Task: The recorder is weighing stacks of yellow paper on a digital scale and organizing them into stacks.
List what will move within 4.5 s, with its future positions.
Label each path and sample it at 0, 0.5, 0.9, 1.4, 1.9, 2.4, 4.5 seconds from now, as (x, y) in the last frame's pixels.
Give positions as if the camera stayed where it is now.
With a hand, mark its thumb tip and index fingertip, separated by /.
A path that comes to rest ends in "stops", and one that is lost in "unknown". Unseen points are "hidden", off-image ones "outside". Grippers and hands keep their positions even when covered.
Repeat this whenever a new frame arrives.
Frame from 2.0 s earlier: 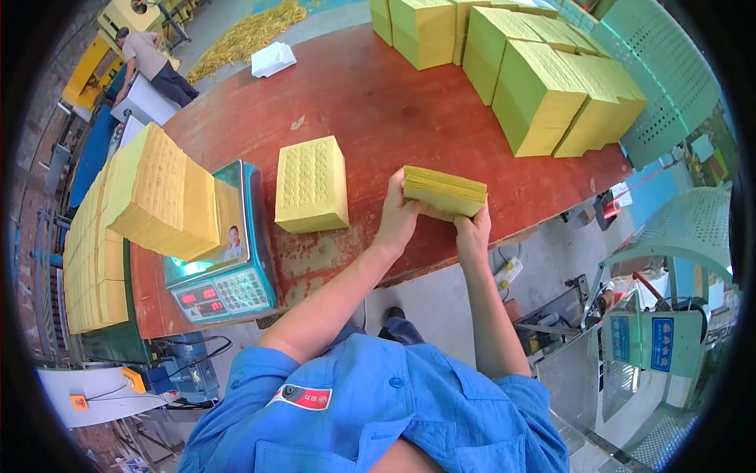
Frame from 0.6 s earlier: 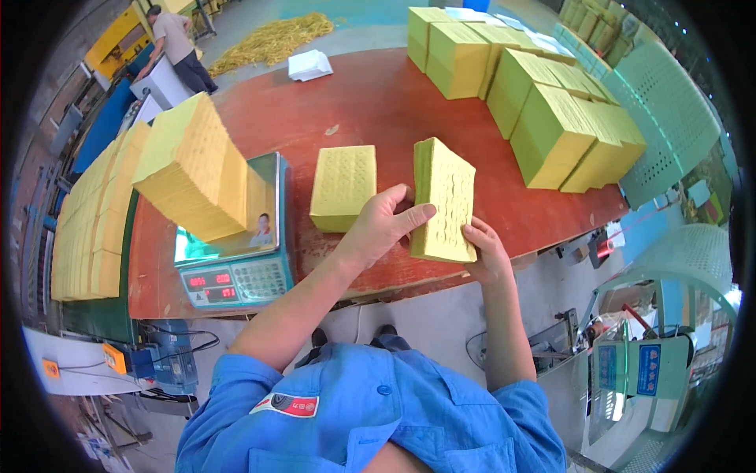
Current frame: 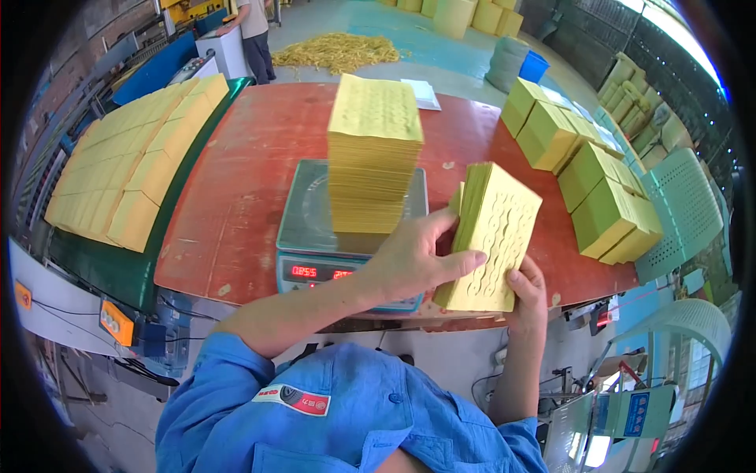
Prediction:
bundle of embossed yellow paper: (490, 239) (400, 90) (459, 133) (494, 194) (481, 207) stops
left hand: (480, 258)/(482, 231) (353, 44)/(375, 55) (423, 104)/(429, 115) (474, 189)/(473, 189) (454, 204)/(452, 205) (455, 206)/(455, 209) (223, 269)/(211, 256)
right hand: (511, 271)/(499, 247) (489, 80)/(465, 95) (530, 140)/(510, 130) (514, 206)/(510, 203) (495, 216)/(491, 215) (504, 222)/(502, 234) (526, 285)/(527, 277)

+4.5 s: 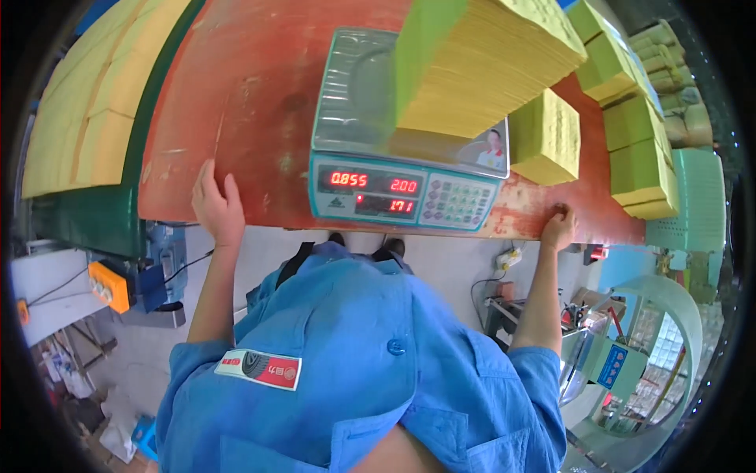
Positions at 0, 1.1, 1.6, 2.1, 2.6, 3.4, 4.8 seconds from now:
left hand: (224, 178)/(207, 164) (517, 103)/(502, 95) (496, 97)/(491, 99) (503, 96)/(495, 99) (510, 108)/(503, 112) (515, 102)/(511, 110) (560, 166)/(543, 143)
right hand: (560, 214)/(562, 206) (555, 194)/(554, 186) (553, 176)/(553, 166) (554, 182)/(559, 172) (548, 190)/(556, 172) (554, 155)/(554, 139) (586, 157)/(581, 141)

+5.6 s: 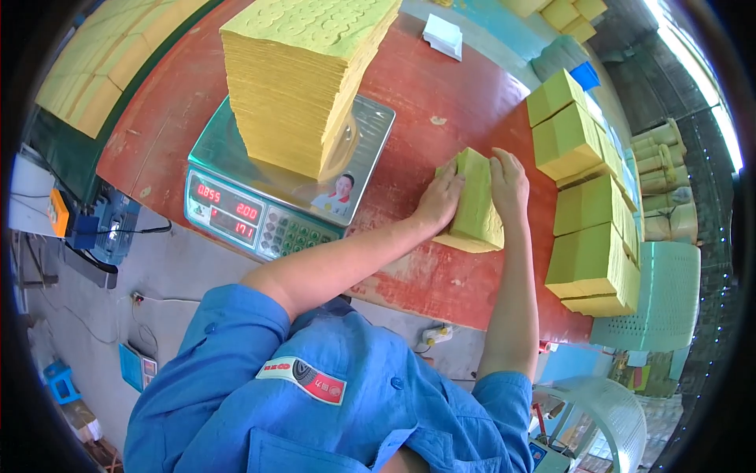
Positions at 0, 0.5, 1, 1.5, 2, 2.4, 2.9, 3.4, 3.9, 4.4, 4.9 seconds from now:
bundle of embossed yellow paper: (478, 199) (477, 199) (476, 201) (484, 201) (477, 199) (465, 191) (473, 192) (446, 178) (447, 180) (456, 186) (457, 189)
left hand: (460, 175)/(457, 160) (467, 177)/(459, 157) (455, 178)/(456, 166) (452, 195)/(455, 194) (462, 203)/(459, 190) (440, 181)/(444, 181) (434, 181)/(436, 178) (454, 130)/(453, 154) (453, 142)/(452, 152) (446, 155)/(440, 155) (446, 160)/(441, 156)
right hand: (499, 159)/(499, 149) (484, 159)/(481, 156) (490, 161)/(490, 150) (519, 224)/(512, 213) (505, 243)/(494, 224) (489, 250)/(482, 229) (460, 256)/(474, 239) (511, 192)/(506, 178) (509, 188)/(504, 175) (489, 195)/(488, 190) (492, 201)/(487, 196)

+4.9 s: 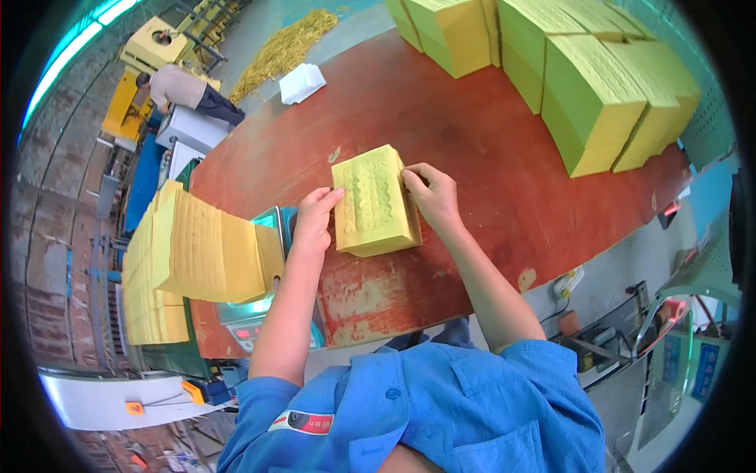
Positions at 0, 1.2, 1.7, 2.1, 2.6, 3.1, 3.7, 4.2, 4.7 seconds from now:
bundle of embossed yellow paper: (371, 199) (405, 179) (402, 183) (397, 180) (409, 196) (420, 305) (421, 300) (419, 284) (419, 269)
left hand: (340, 189)/(340, 188) (374, 201)/(370, 192) (364, 205)/(371, 196) (358, 199)/(360, 192) (377, 222)/(368, 198) (394, 310)/(388, 278) (397, 305)/(399, 284) (393, 297)/(396, 280) (369, 292)/(391, 279)
right hand: (405, 175)/(404, 173) (435, 165)/(438, 161) (433, 165)/(435, 163) (431, 164)/(434, 162) (446, 191)/(445, 169) (447, 300)/(444, 277) (445, 303)/(438, 279) (442, 297)/(442, 279) (460, 284)/(454, 259)

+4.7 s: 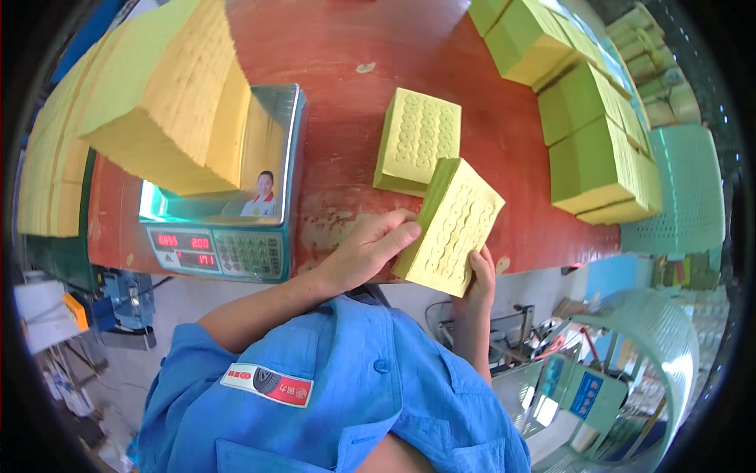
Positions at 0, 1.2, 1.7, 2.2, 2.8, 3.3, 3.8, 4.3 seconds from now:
bundle of embossed yellow paper: (451, 227) (428, 131) (425, 135) (429, 135) (443, 131) (446, 131) (487, 182) (506, 232)
left hand: (422, 235)/(429, 227) (394, 129)/(390, 134) (391, 133)/(387, 135) (397, 138)/(395, 140) (410, 140)/(399, 123) (413, 138)/(403, 120) (482, 165)/(476, 155) (517, 214)/(516, 217)
right hand: (472, 253)/(465, 228) (462, 140)/(459, 133) (459, 144)/(456, 137) (463, 149)/(464, 141) (474, 151)/(470, 143) (476, 154)/(473, 144) (500, 206)/(495, 190) (509, 254)/(506, 236)

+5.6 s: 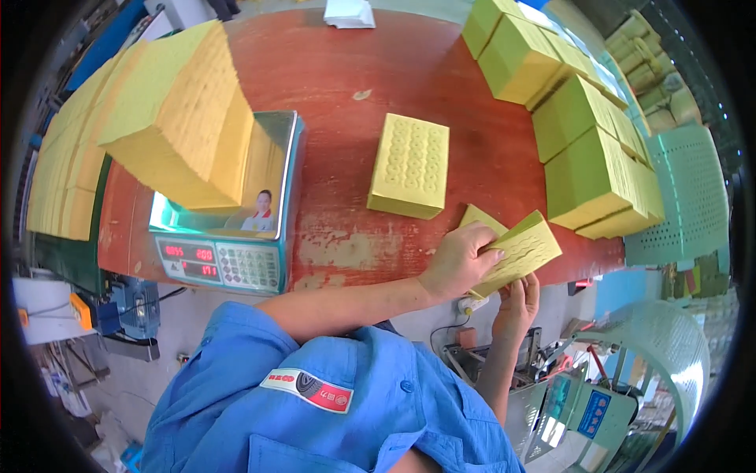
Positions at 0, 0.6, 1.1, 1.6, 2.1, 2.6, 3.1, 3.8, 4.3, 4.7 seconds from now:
bundle of embossed yellow paper: (517, 253) (428, 173) (414, 154) stops
thin bundle of embossed yellow paper: (480, 231) (480, 231) (480, 231) (480, 231) (480, 231) (480, 231) (480, 231) (470, 250) (462, 263) (429, 280)
left hand: (495, 251)/(492, 241) (407, 201)/(400, 207) (401, 169)/(391, 175) (390, 163)/(382, 172) (385, 163)/(376, 172) (379, 151)/(369, 147) (390, 130)/(398, 121) (420, 167)/(428, 135) (410, 277)/(428, 259) (361, 313)/(367, 296)
right hand: (517, 280)/(520, 266) (480, 198)/(474, 187) (461, 165)/(459, 156) (452, 167)/(454, 157) (447, 169)/(451, 160) (452, 165)/(454, 156) (445, 138)/(442, 129) (466, 256)/(477, 237) (488, 296)/(490, 291) (444, 312)/(438, 307)

